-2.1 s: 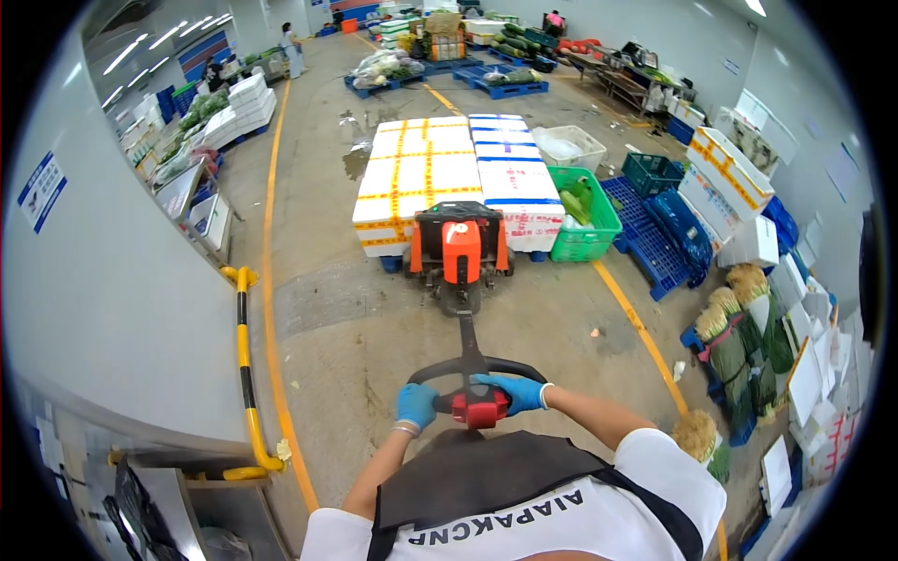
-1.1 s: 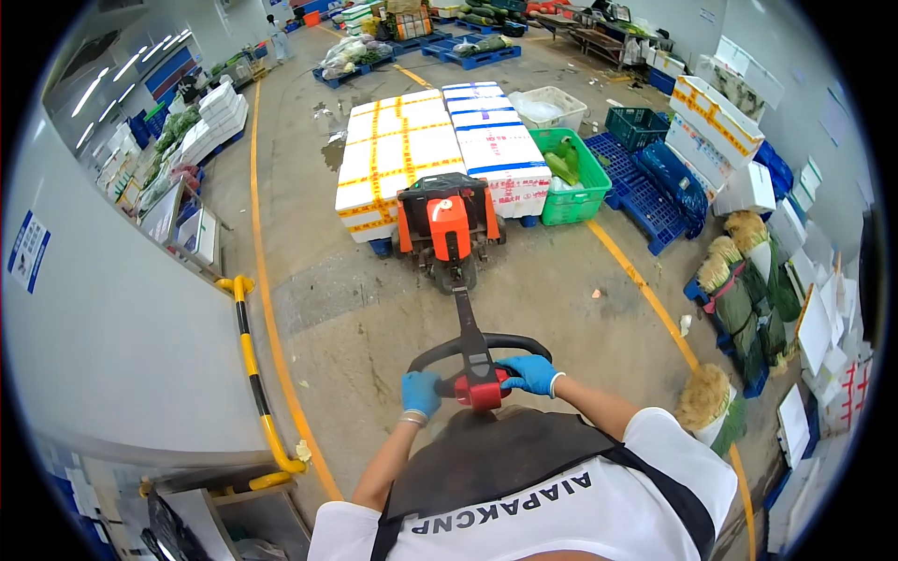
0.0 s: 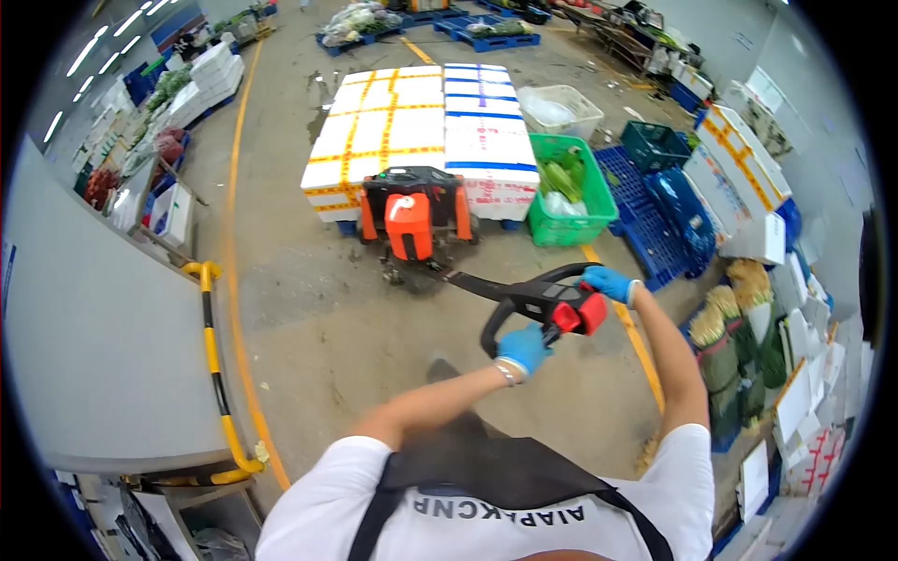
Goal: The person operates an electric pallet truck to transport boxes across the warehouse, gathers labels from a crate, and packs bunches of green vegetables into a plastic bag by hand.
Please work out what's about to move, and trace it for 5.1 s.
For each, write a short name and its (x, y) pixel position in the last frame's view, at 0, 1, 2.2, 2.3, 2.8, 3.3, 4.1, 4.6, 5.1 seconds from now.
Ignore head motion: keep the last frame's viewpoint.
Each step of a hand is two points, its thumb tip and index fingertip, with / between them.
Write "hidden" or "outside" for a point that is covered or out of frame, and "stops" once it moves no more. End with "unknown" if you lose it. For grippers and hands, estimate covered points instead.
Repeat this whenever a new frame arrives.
orange electric pallet truck: (413, 227) (355, 146) (339, 99) (342, 97) (343, 82) (352, 48) (391, 53) (414, 66) (454, 87)
pallet of taped white foam boxes: (421, 133) (403, 49) (319, 33) (317, 32) (316, 21) (350, 4) (382, 7) (392, 17) (413, 37)
left hand: (551, 352)/(534, 338) (353, 178)/(350, 172) (281, 84)/(284, 80) (280, 81)/(283, 78) (271, 68)/(274, 66) (290, 37)/(291, 35) (347, 20)/(347, 22) (363, 34)/(364, 35) (380, 71)/(381, 70)
right hand: (584, 283)/(581, 288) (392, 127)/(399, 140) (320, 71)/(323, 74) (318, 67)/(323, 72) (296, 59)/(301, 65) (296, 30)/(299, 35) (339, 18)/(337, 27) (353, 34)/(353, 40) (377, 72)/(381, 74)

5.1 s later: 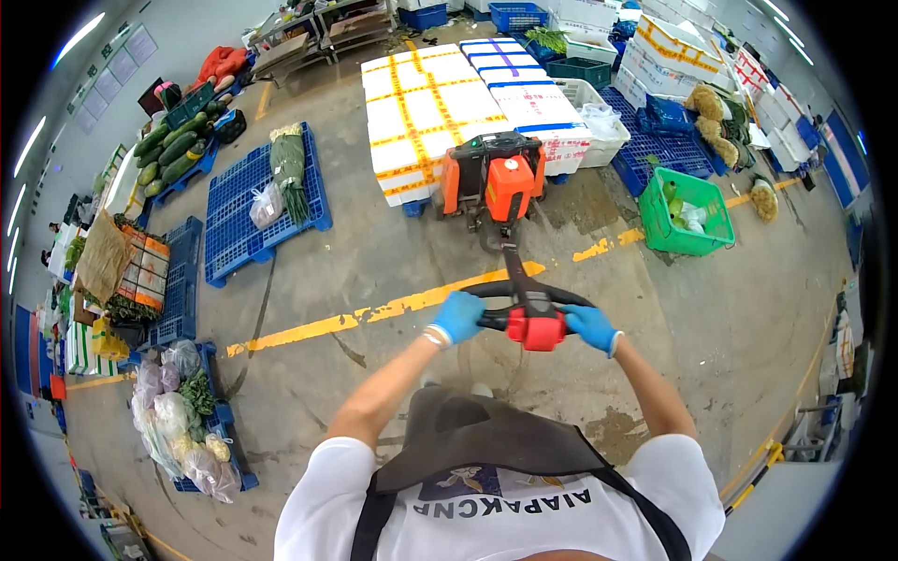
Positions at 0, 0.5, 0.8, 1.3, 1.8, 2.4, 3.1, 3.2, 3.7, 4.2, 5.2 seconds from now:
orange electric pallet truck: (502, 188) (494, 183) (494, 177) (497, 174) (492, 174) (506, 157) stops
pallet of taped white foam boxes: (470, 112) (458, 150) (465, 141) (463, 112) (438, 112) (466, 109) stops
left hand: (480, 322)/(476, 315) (504, 309)/(504, 308) (500, 299)/(501, 300) (502, 282)/(503, 282) (505, 264)/(504, 262) (356, 158)/(356, 155) (286, 138)/(285, 143) (277, 156)/(275, 158) (277, 99)/(276, 102) (305, 43)/(305, 44) (378, 5)/(377, 7)
right hand: (563, 319)/(558, 310) (573, 291)/(564, 290) (556, 277)/(545, 276) (556, 257)/(548, 259) (555, 233)/(548, 240) (520, 256)/(519, 267) (398, 92)/(399, 95) (366, 64)/(367, 69) (375, 80)/(375, 89) (378, 26)/(379, 31) (428, 10)/(425, 14)

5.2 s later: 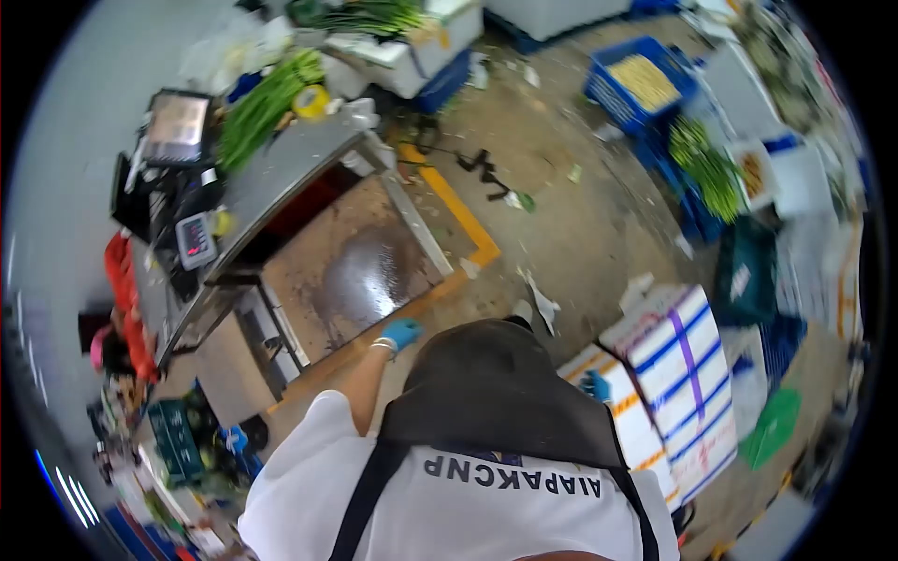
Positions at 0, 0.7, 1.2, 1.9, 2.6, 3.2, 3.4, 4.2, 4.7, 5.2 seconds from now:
left hand: (418, 329)/(416, 330) (364, 183)/(364, 189) (353, 132)/(325, 136) (452, 79)/(448, 85) (686, 116)/(685, 116) (743, 139)/(737, 140) (765, 160)/(761, 162) (749, 222)/(743, 225) stops
right hand: (594, 369)/(585, 372) (593, 177)/(588, 187) (566, 98)/(572, 93) (638, 238)/(629, 247) (715, 308)/(714, 321) (738, 299)/(745, 315) (778, 276)/(773, 282) (744, 266)/(741, 270) stops

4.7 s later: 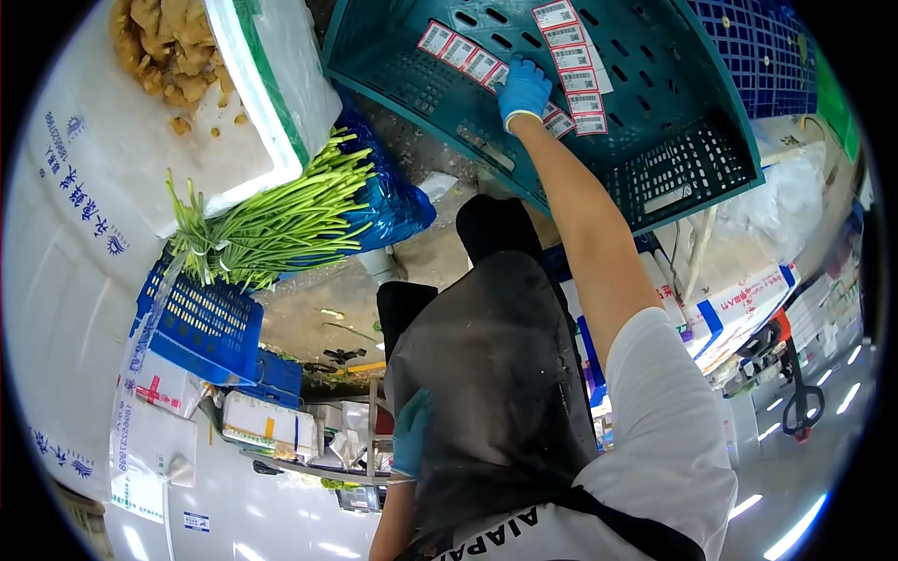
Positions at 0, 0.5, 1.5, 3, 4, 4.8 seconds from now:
short strip of two red-edged labels: (556, 121) (556, 121) (556, 121) (371, 486) (346, 506) (379, 474)
long strip of red-edged labels: (463, 55) (494, 50) (450, 34) (450, 34) hidden hidden
left hand: (425, 411)/(424, 393) (428, 406)/(429, 389) (429, 398)/(431, 382) (358, 555)/(357, 544) (349, 523)/(348, 521) (377, 481)/(377, 479)
right hand: (503, 83)/(519, 63) (514, 64)/(520, 61) (555, 85)/(560, 76) outside/(353, 558) (286, 492)/(290, 488) (324, 488)/(325, 485)

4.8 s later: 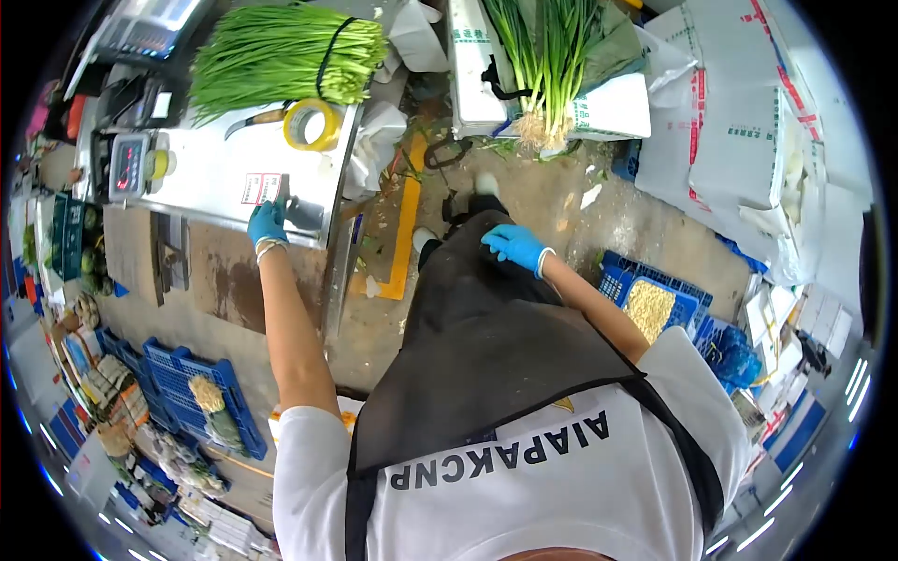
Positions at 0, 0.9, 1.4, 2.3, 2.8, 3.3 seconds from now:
clear plastic bag: hidden (377, 152) (448, 175) (378, 364) (379, 367) (234, 167)
bunch of green stalks with black tie: (288, 59) (288, 59) (288, 59) (288, 59) (270, 65) (271, 58)
left hand: (266, 201)/(268, 197) (369, 183)/(314, 179) (439, 210)/(440, 213) (387, 388)/(339, 398) (386, 371)/(363, 371) (283, 96)/(251, 101)
right hand: (487, 239)/(486, 243) (400, 136)/(398, 139) (482, 222)/(485, 212) (370, 324)/(374, 327) (327, 49)/(314, 47) (277, 37)/(279, 40)

